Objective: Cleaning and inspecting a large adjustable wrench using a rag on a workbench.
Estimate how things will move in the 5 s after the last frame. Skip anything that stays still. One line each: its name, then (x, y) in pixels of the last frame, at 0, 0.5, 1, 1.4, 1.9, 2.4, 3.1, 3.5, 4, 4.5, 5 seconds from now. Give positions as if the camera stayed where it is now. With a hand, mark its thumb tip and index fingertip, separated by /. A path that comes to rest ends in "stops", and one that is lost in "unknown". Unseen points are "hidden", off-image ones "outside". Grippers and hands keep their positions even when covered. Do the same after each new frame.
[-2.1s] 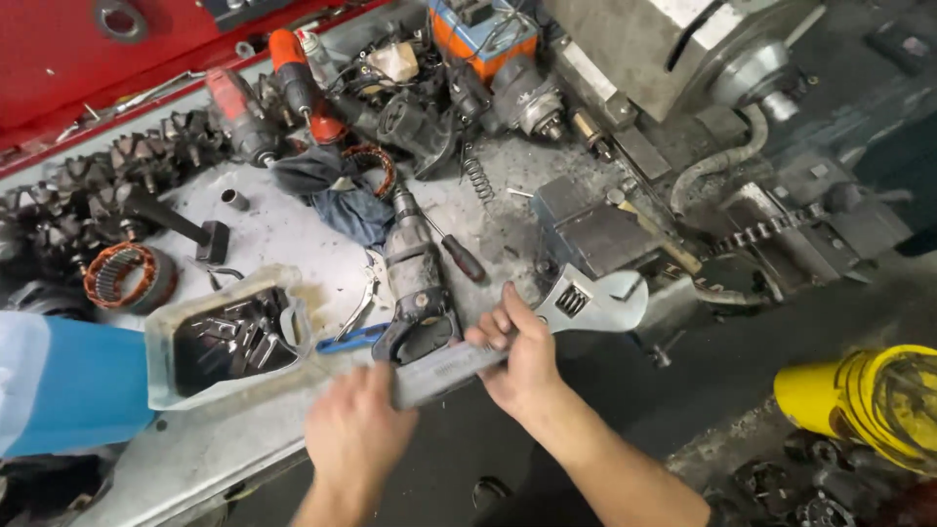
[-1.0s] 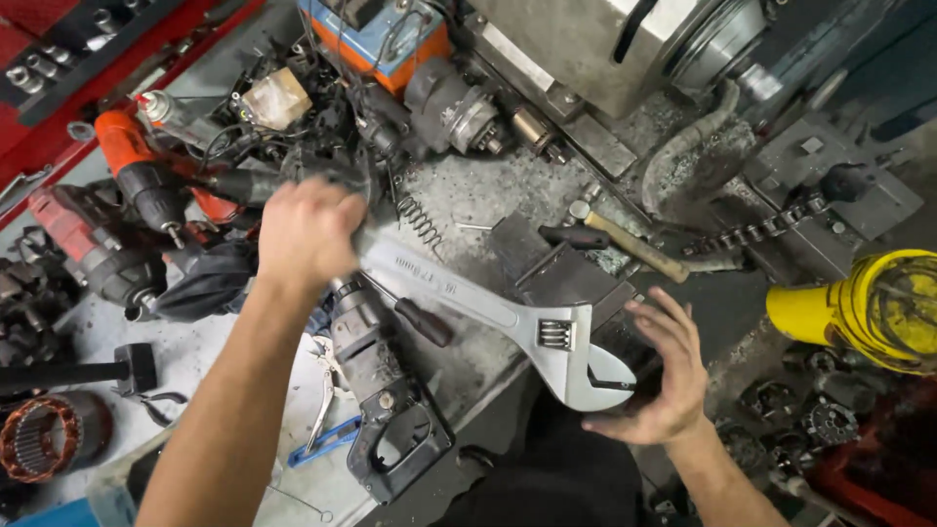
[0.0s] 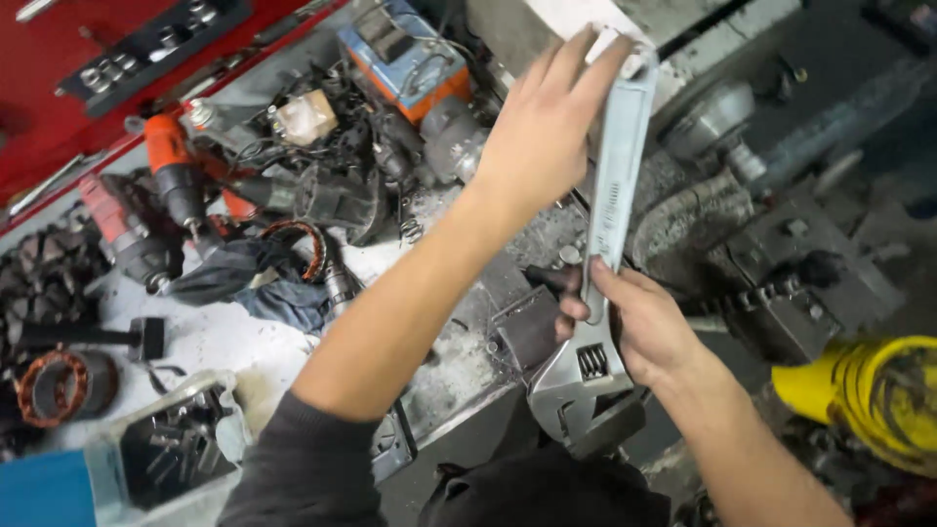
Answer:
large silver adjustable wrench: (606, 249) (751, 315) outside outside outside outside outside outside outside stops
left hand: (587, 127)/(628, 58) (596, 421)/(597, 381) outside outside outside/(601, 525) (612, 513)/(619, 498) (603, 450)/(613, 444) (608, 474)/(632, 444) (599, 459)/(627, 425) (602, 450)/(627, 427) (603, 446)/(625, 429)
right hand: (591, 264)/(566, 281) (806, 280)/(741, 322) outside outside outside outside/(614, 493) (624, 495)/(607, 484) (606, 512)/(588, 497) (576, 503)/(560, 480) (576, 495)/(562, 490) (579, 493)/(555, 494)

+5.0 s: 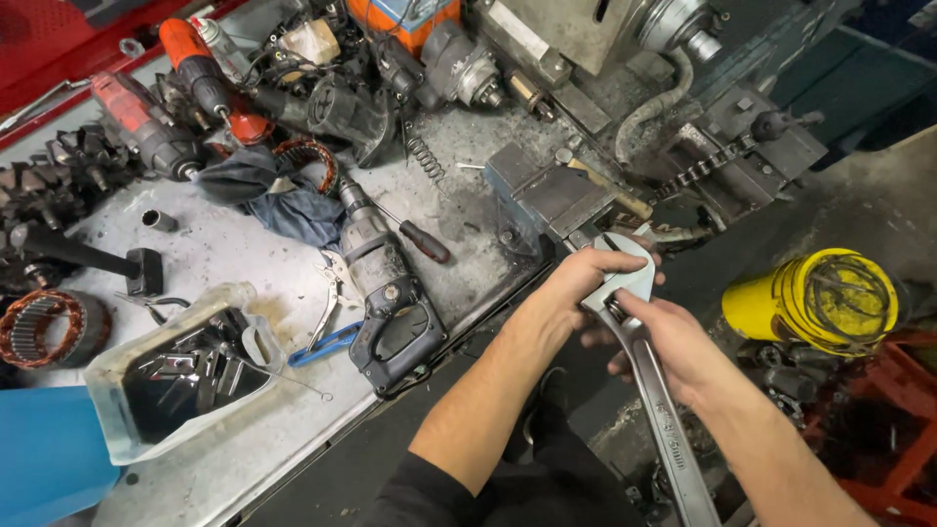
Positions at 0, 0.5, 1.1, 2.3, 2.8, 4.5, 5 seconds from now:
large silver adjustable wrench: (650, 385) (644, 387) (634, 396) (707, 319) (724, 336) (699, 70) (643, 70)
left hand: (638, 260)/(651, 250) (635, 259)/(652, 257) (633, 256)/(653, 260) (718, 252)/(773, 220) (722, 274)/(712, 269) (718, 88)/(696, 93) (665, 87)/(656, 97)
right hand: (625, 294)/(600, 313) (618, 298)/(596, 313) (627, 306)/(598, 308) (695, 283)/(706, 288) (804, 262)/(800, 267) unknown

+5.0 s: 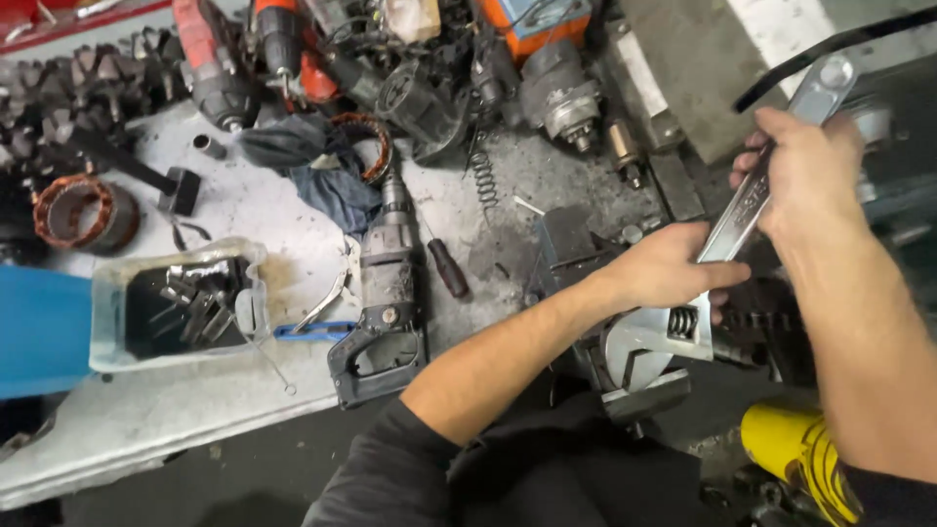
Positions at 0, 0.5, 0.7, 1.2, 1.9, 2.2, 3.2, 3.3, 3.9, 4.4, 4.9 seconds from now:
large silver adjustable wrench: (732, 231) (477, 225) (404, 247) outside (669, 509) outside outside outside outside outside outside
left hand: (745, 272)/(732, 270) (532, 250)/(538, 249) (483, 278)/(482, 270) (534, 479)/(524, 452) (615, 440)/(620, 411) (632, 445)/(641, 446) (611, 401)/(635, 408) (611, 401)/(634, 409) (617, 396)/(637, 397) (637, 410)/(656, 380) (654, 406)/(667, 383)
right hand: (762, 110)/(783, 105) (390, 171)/(406, 137) (306, 216)/(324, 161) (762, 475)/(735, 429) outside/(639, 498) (656, 455)/(641, 439) (635, 462)/(624, 467) (634, 457)/(625, 467) (636, 456)/(634, 458) (627, 457)/(635, 472) (639, 456)/(646, 466)

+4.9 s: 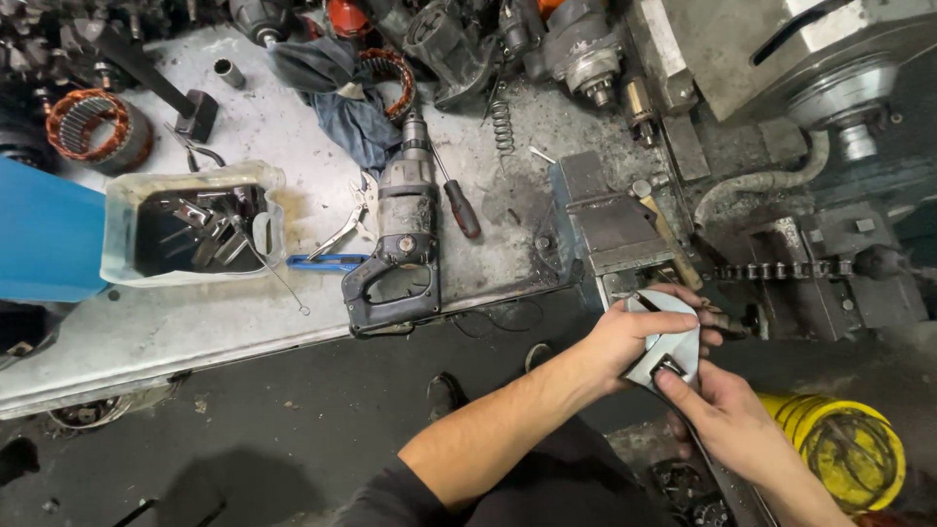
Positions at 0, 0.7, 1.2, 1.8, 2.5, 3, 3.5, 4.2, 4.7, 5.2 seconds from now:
large silver adjustable wrench: (713, 446) (721, 446) (726, 451) (729, 441) (734, 431) (739, 428) (740, 429) (760, 416) (813, 288) (741, 199)
left hand: (688, 322)/(698, 305) (695, 326)/(700, 306) (693, 327)/(702, 302) (691, 332)/(698, 301) (697, 322)/(696, 294) (691, 316)/(690, 292) (696, 317)/(697, 292) (697, 306)/(694, 281) (712, 291)/(719, 265) (637, 311)/(633, 310)
right hand: (664, 380)/(667, 393) (674, 374)/(682, 397) (675, 372)/(686, 400) (686, 365)/(672, 374) (678, 361)/(671, 381) (693, 363)/(667, 365) (678, 364)/(669, 375) (803, 493)/(845, 456) unknown

